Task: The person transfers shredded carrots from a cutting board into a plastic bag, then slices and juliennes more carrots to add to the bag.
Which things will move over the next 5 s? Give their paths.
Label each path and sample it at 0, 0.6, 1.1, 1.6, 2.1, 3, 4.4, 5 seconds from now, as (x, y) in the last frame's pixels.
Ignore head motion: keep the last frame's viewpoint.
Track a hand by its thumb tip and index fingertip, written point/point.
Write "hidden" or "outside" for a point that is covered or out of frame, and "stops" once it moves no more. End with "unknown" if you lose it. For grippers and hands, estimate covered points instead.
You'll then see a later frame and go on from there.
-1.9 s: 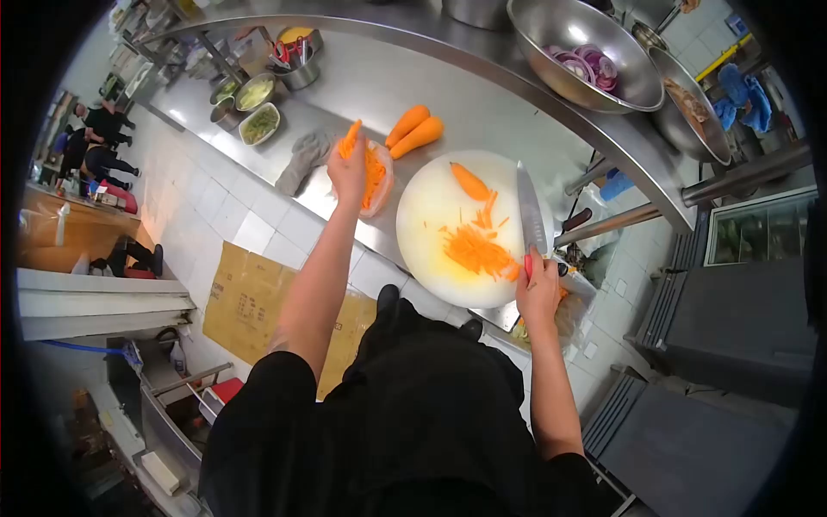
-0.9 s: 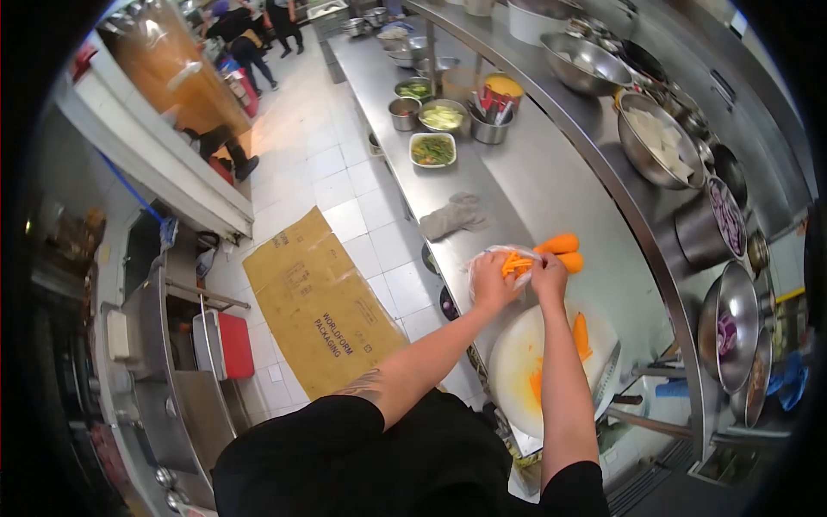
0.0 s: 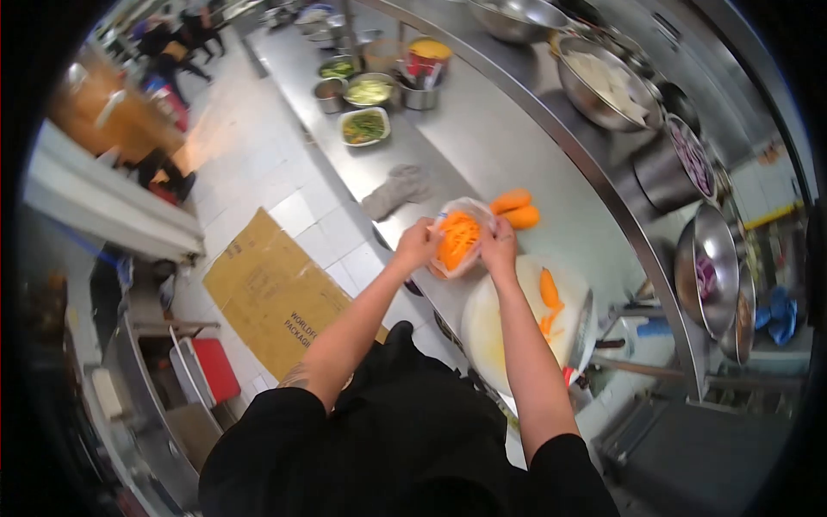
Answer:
red-handled chef's knife: (579, 339) (579, 339) (579, 339) (589, 376) (576, 397) (513, 400) (481, 370) (520, 425)
pile of carrot strips: (545, 330) (545, 330) (545, 330) (545, 330) (545, 330) (529, 360) (469, 240) hidden
left hand: (441, 235)/(433, 224) (434, 218)/(433, 218) (446, 217)/(442, 188) (543, 340)/(566, 316) (559, 323)/(570, 316) (527, 365)/(552, 350) (487, 225)/(468, 225) (521, 297)/(533, 296)
right hand: (481, 227)/(490, 220) (496, 222)/(500, 221) (582, 373)/(595, 367) (572, 403)/(585, 390) (550, 427)/(567, 415) (484, 416)/(484, 410) (479, 399)/(468, 395) (501, 444)/(494, 448)

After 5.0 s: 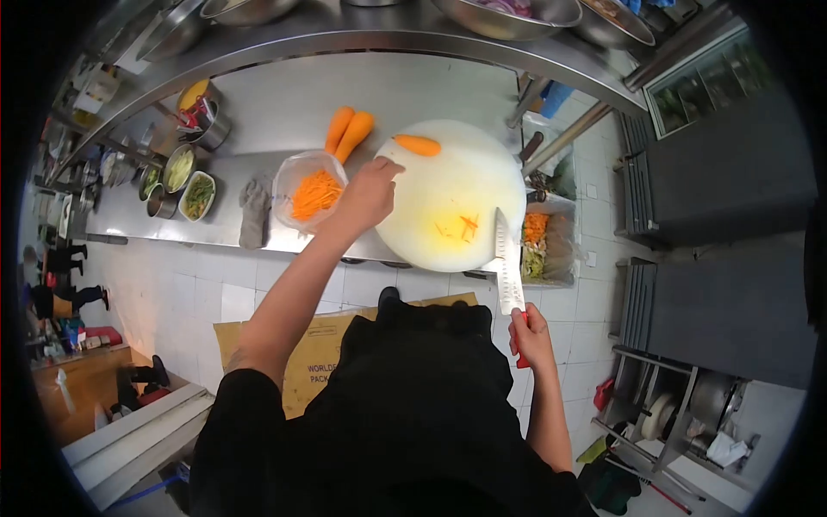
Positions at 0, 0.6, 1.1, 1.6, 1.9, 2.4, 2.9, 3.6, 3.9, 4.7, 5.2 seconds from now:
red-handled chef's knife: (510, 280) (503, 261) (480, 269) (387, 226) (503, 224) (517, 233) (475, 244) (477, 250) (482, 249) (491, 260) (462, 242)
few carrot scraps: (463, 227) (463, 227) (444, 229) (305, 191) hidden hidden hidden hidden hidden hidden hidden
partly cut carrot: (417, 145) (417, 145) (417, 145) (417, 145) (417, 145) (447, 219) (446, 232) stops
left hand: (391, 184)/(400, 173) (431, 234)/(430, 213) (453, 236)/(449, 221) (300, 193)/(298, 180) (371, 158)/(377, 140) (431, 225)/(443, 207) (439, 244)/(439, 232) stops
right hand: (513, 311)/(512, 319) (519, 285)/(517, 291) (496, 292)/(497, 298) (405, 248)/(422, 254) (516, 258)/(517, 253) (530, 271)/(532, 260) (506, 276)/(505, 263) (503, 276)/(507, 269) (509, 277)/(515, 271) (525, 296)/(534, 293) (491, 273)/(496, 267)

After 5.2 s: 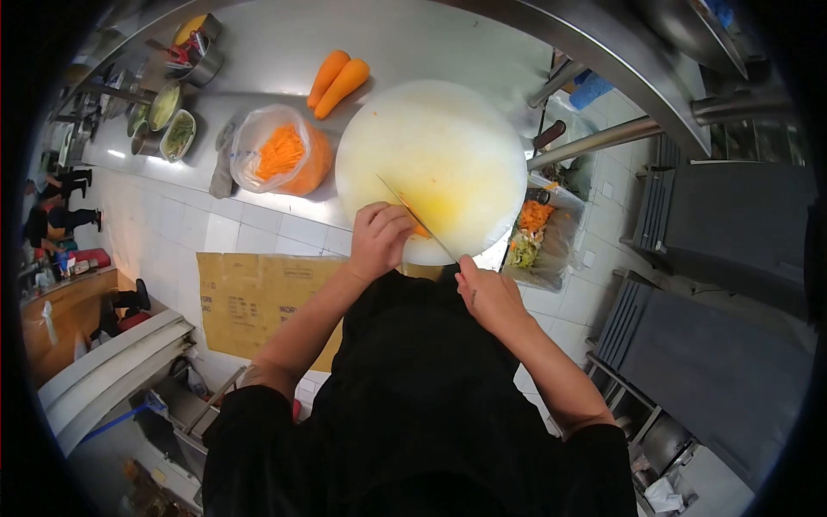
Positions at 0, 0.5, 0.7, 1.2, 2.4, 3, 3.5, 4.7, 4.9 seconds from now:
red-handled chef's knife: (433, 235) (443, 247) (449, 247) (462, 272) (458, 268) (437, 242) (454, 265) (445, 253) (447, 258)
right hand: (458, 278)/(466, 273) (467, 287)/(476, 281) (474, 291)/(485, 288) (488, 316)/(499, 311) (487, 316)/(498, 312) (462, 282)/(471, 275) (480, 308)/(492, 305) (470, 298)/(482, 294) (474, 307)/(486, 303)

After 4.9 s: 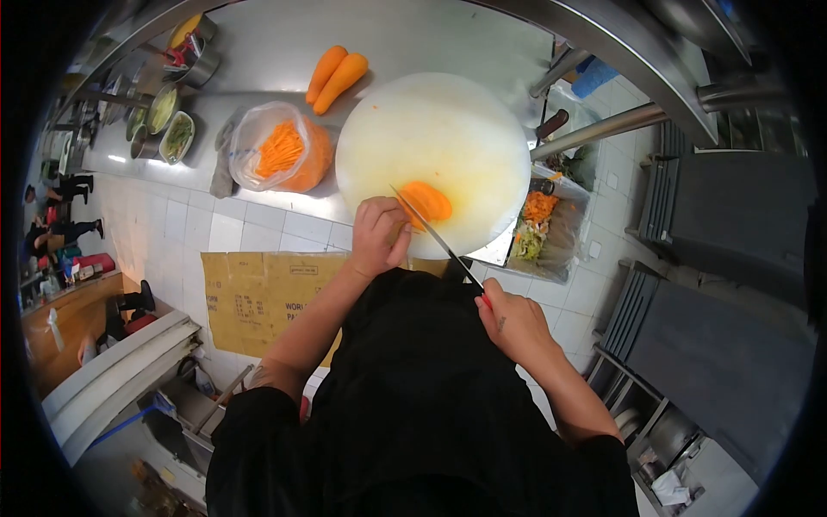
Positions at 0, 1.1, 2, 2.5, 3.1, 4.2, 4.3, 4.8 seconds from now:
red-handled chef's knife: (451, 252) (443, 248) (453, 263) (432, 238) (443, 251) (435, 243) (436, 247) (442, 260)
partly cut carrot: (413, 221) (411, 221) (407, 221) (405, 221) (405, 221) (400, 218) stops
right hand: (479, 301)/(491, 297) (470, 287)/(479, 280) (479, 307)/(491, 305) (458, 275)/(466, 268) (470, 294)/(481, 291) (461, 283)/(471, 276) (464, 291)/(475, 286) (466, 301)/(477, 300)

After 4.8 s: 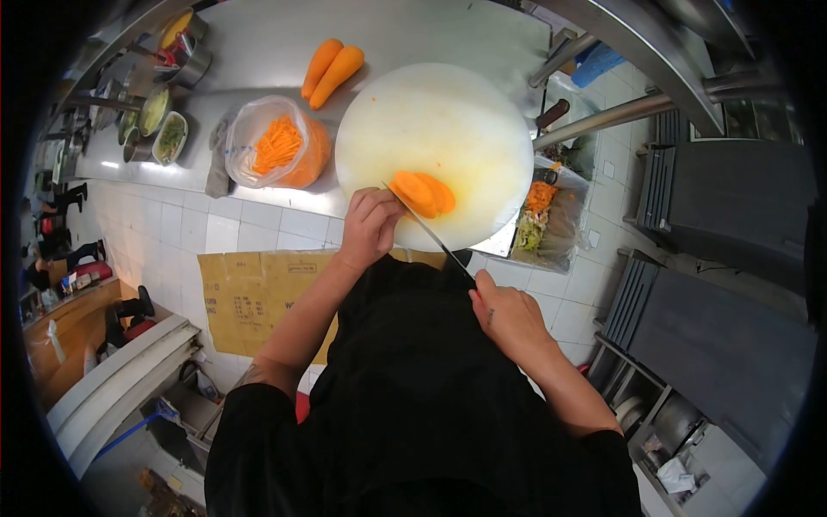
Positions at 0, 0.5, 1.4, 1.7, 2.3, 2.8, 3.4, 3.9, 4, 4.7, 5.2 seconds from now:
red-handled chef's knife: (448, 252) (438, 236) (442, 246) (434, 234) (442, 243) (444, 243) (431, 238) (436, 243) (438, 242) (494, 180) (503, 189)
partly cut carrot: (398, 209) (400, 208) (395, 206) (397, 206) (391, 203) (391, 203) (392, 206) (479, 186) (570, 203) hidden hidden
left hand: (396, 213)/(399, 208) (393, 209)/(393, 206) (392, 208)/(391, 206) (389, 208)/(389, 203) (384, 210)/(388, 204) (382, 209)/(388, 205) (389, 210)/(390, 203) (476, 189)/(489, 163) (529, 182)/(547, 143) (388, 208)/(395, 184) (397, 213)/(403, 193)
right hand: (474, 294)/(486, 292) (465, 273)/(474, 265) (469, 287)/(480, 283) (459, 271)/(467, 265) (475, 287)/(485, 284) (475, 286)/(486, 281) (459, 276)/(467, 268) (459, 279)/(469, 272) (462, 279)/(472, 272) (507, 230)/(510, 205) (508, 243)/(515, 223)

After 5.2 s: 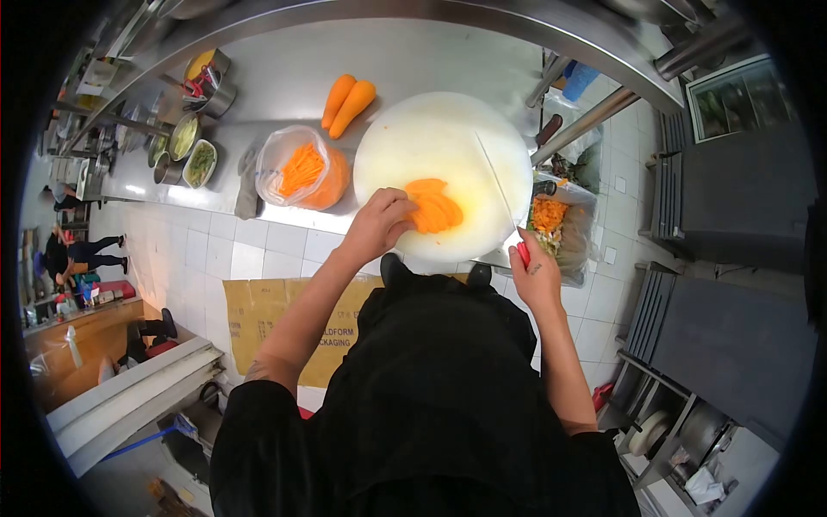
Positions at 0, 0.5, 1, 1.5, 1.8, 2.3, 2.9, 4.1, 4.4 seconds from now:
red-handled chef's knife: (504, 200) (505, 204) (505, 204) (505, 206) (508, 210) (514, 223) (487, 240) (476, 234) (474, 234)
small oval carrot slice: (417, 213) (404, 147) (396, 146) stops
large oval carrot slice: hidden (421, 212) (431, 214) (378, 171) (371, 172) stops
stack of carrot slices: (439, 211) (439, 211) (439, 211) (439, 211) (439, 211) (449, 216) stops
left hand: (409, 227)/(414, 208) (396, 156)/(391, 148) (415, 224)/(426, 205) (372, 174)/(377, 160) (407, 192)/(424, 176) (432, 221)/(461, 202) (447, 228)/(455, 223) (444, 223)/(451, 221) (439, 222)/(447, 221)
right hand: (512, 249)/(519, 231) (511, 251)/(518, 233) (513, 252)/(520, 233) (513, 252)/(520, 232) (514, 253)/(520, 234) (523, 262)/(528, 252) (506, 278)/(515, 277) (495, 274)/(505, 272) (490, 272)/(500, 270)

